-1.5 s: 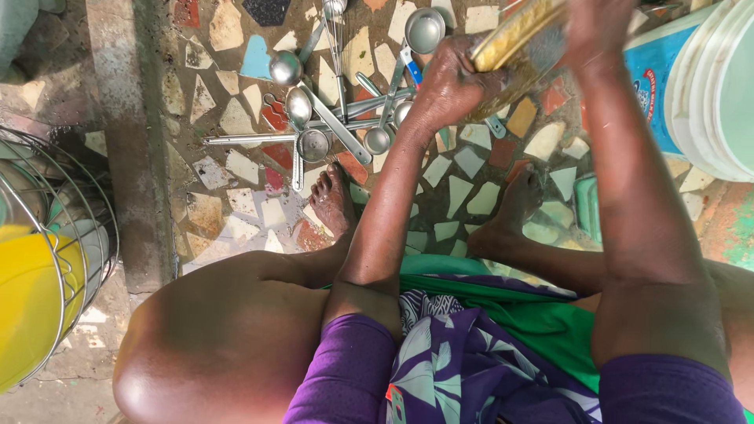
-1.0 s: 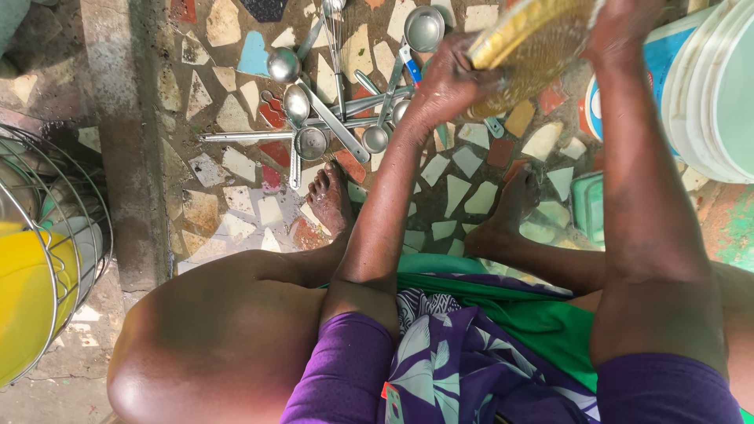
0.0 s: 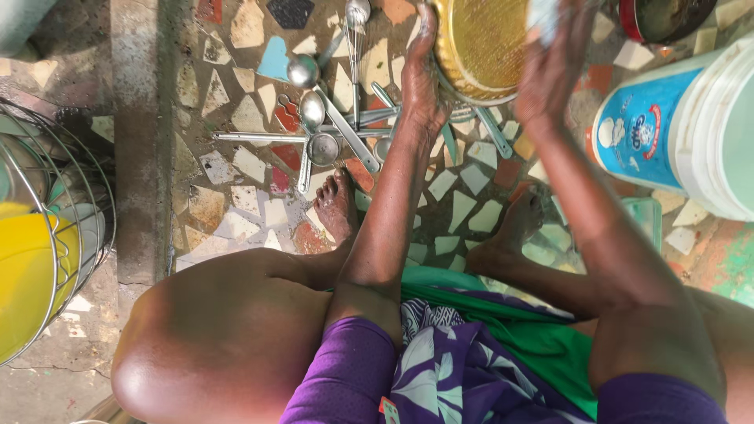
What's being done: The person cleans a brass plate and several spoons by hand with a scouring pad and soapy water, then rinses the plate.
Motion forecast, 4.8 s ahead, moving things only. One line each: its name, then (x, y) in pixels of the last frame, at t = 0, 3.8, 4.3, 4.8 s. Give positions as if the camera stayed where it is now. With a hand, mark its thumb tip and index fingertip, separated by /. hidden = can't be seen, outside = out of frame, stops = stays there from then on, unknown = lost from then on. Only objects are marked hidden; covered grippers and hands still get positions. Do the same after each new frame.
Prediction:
round brass plate: (489, 41) (531, 68) (538, 65) (526, 89)
pale blue scouring pad: (542, 19) hidden hidden (579, 61)
left hand: (426, 22)/(454, 15) (508, 81)/(489, 47) (519, 97)/(509, 66) (519, 104)/(515, 72)

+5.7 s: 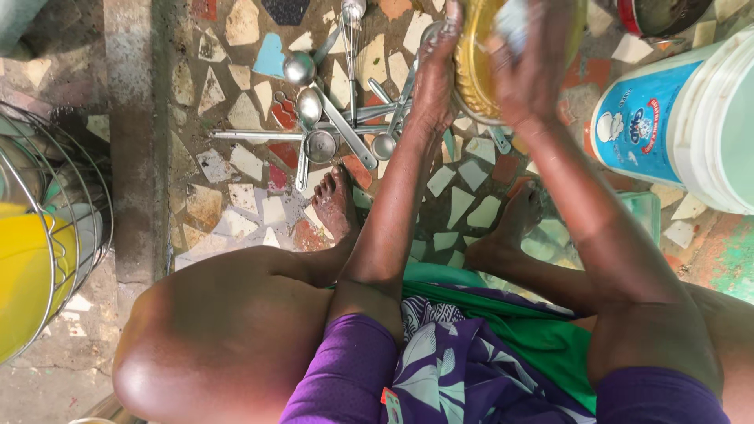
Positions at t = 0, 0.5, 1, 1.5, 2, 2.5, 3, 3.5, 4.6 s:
round brass plate: (512, 53) (516, 24) (518, 34) (501, 52) (517, 60) (474, 29) (491, 24) (474, 37) (497, 72)
pale blue scouring pad: (514, 24) (448, 51) (600, 37) (498, 17) (499, 19) (438, 55) (441, 72) (451, 63) (547, 23)
left hand: (456, 24)/(473, 19) (425, 15)/(454, 7) (424, 21)/(421, 17) (431, 23)/(448, 15) (454, 23)/(465, 9) (406, 13)/(417, 1) (422, 15)/outside (399, 13)/outside (472, 34)/(466, 18)
right hand: (494, 39)/outside (460, 64)/(489, 5) outside (480, 46)/(508, 3) (489, 44)/outside (445, 95)/(445, 66) (462, 94)/(454, 81) (456, 101)/(441, 72) outside

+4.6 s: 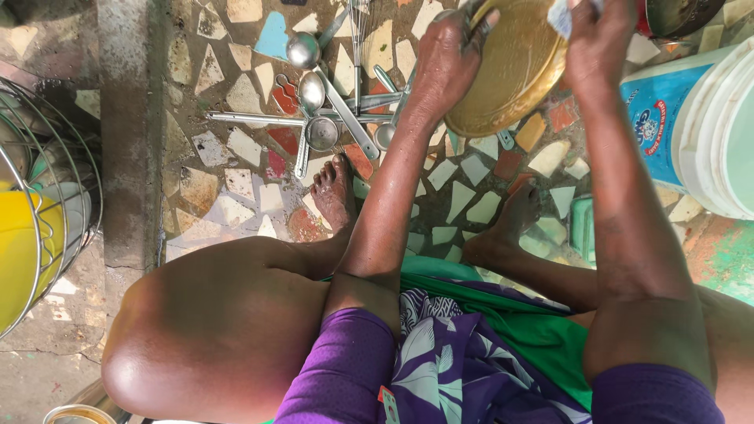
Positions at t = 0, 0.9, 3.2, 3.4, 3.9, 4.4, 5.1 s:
round brass plate: (509, 65) (507, 67) (501, 59) (507, 27) (509, 35) (508, 67) (466, 26)
pale blue scouring pad: (563, 16) (562, 28) (535, 26) (454, 66) (465, 66) (486, 49) (454, 75)
left hand: (487, 22)/(481, 5) (481, 21)/(473, 15) (477, 14)/(475, 6) outside/(446, 8) (449, 3)/(456, 5) (479, 16)/(479, 5) outside/(392, 2)
right hand: outside (572, 9)/outside (542, 30)/(534, 15) (481, 73)/(477, 48) (477, 69)/(465, 52) (503, 42)/(496, 6) (480, 79)/(456, 62)

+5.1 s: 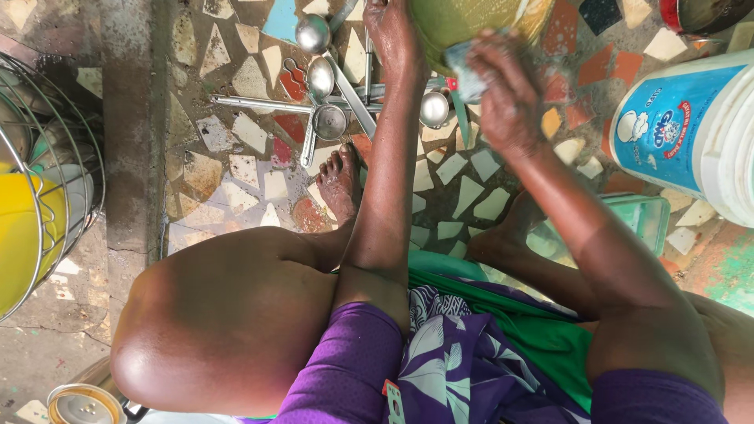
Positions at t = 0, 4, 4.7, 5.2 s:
round brass plate: (483, 18) (536, 57) (502, 41) (509, 56)
pale blue scouring pad: (469, 68) (525, 25) (528, 33) (562, 47)
left hand: outside (486, 3)/(475, 16) outside (477, 3)/(462, 12)
right hand: (495, 74)/(472, 55) (515, 44)/(542, 4) (526, 42)/(529, 26) unknown

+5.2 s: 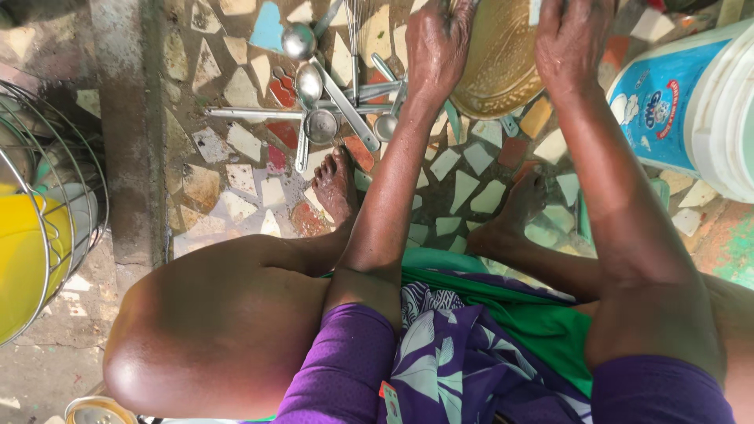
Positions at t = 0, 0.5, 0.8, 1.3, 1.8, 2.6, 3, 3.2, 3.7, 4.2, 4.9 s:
round brass plate: (501, 49) (558, 65) (565, 101) (539, 129) (520, 120) (526, 122) (559, 109) (594, 111) (574, 119) (526, 112) (512, 113)
pale blue scouring pad: (553, 37) (595, 52) (554, 70) (513, 107) (482, 167) (513, 155) (601, 143) (624, 138) (611, 150) (568, 121) (565, 93)
knife with blue and red handle: (452, 115) (452, 115) (452, 115) (452, 115) (452, 115) (452, 115) (452, 115) (452, 115) (449, 79) (413, 66) (373, 52)
small dull steel ladle: (385, 126) (385, 126) (385, 126) (385, 126) (385, 126) (385, 126) (385, 126) (385, 126) (389, 139) (357, 126) (357, 126)
shiny round steel spoon: (433, 116) (433, 116) (433, 116) (433, 116) (433, 116) (433, 116) (433, 116) (433, 116) (418, 117) (369, 88) (369, 88)
slotted steel skimmer: hidden hidden (480, 81) (480, 81) (480, 81) (480, 81) (480, 81) (480, 81) (437, 89) hidden hidden
oval steel serving spoon: (309, 84) (309, 84) (309, 84) (309, 84) (309, 84) (309, 84) (309, 84) (309, 84) (305, 90) (294, 77) (294, 77)
left hand: outside/(451, 10) (483, 15)/(482, 22) (508, 70)/(502, 71) (498, 92)/(485, 87) (486, 88)/(474, 88) (502, 104)/(484, 93) (501, 112)/(486, 79) (516, 163)/(520, 125) (447, 128)/(445, 107) (491, 123)/(474, 100) (491, 140)/(494, 110)

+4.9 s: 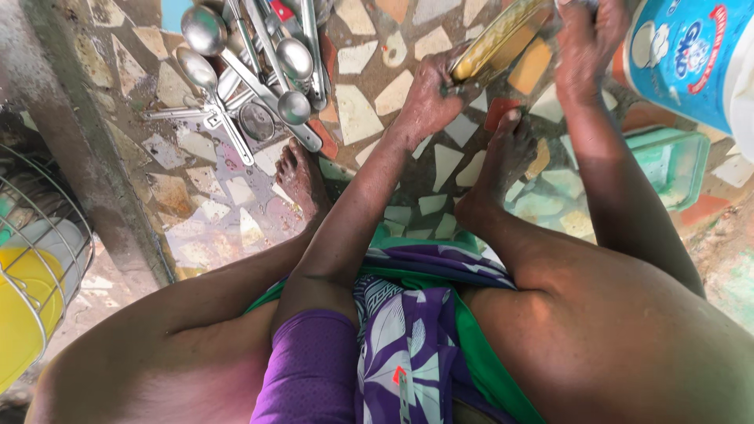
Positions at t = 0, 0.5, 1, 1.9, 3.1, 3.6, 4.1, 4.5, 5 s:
round brass plate: (504, 41) (513, 35) (510, 36) (509, 43) (509, 39) (514, 53) (506, 56) (486, 71) (475, 66)
pale blue scouring pad: (568, 6) (577, 11) (536, 35) (464, 76) (570, 12) (570, 39) (558, 18) (466, 47) (473, 45)
left hand: (478, 85)/(479, 42) (478, 83)/(466, 57) (479, 86)/(461, 59) (471, 102)/(463, 67) (475, 83)/(478, 53) (477, 93)/(480, 63) (479, 90)/(469, 62) (471, 89)/(472, 64) (423, 45)/(436, 37)
right hand: (561, 6)/outside outside unknown

